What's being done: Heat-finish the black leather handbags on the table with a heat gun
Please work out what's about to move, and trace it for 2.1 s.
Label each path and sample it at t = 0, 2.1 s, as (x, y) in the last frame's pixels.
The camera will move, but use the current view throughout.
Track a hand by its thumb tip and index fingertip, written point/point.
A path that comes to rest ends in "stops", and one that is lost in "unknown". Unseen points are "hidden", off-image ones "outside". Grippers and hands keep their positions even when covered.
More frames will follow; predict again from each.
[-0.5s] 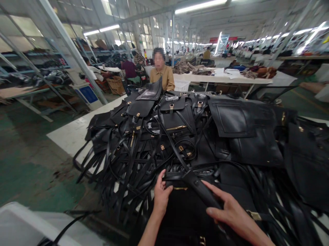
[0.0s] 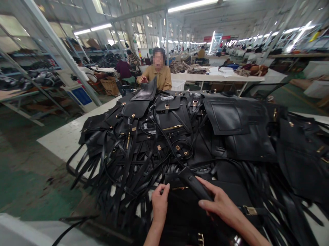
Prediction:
black handheld heat gun: (205, 195) (248, 212)
left hand: (169, 186)/(169, 189) (156, 194)/(153, 190)
right hand: (200, 203)/(195, 178) (242, 210)/(239, 191)

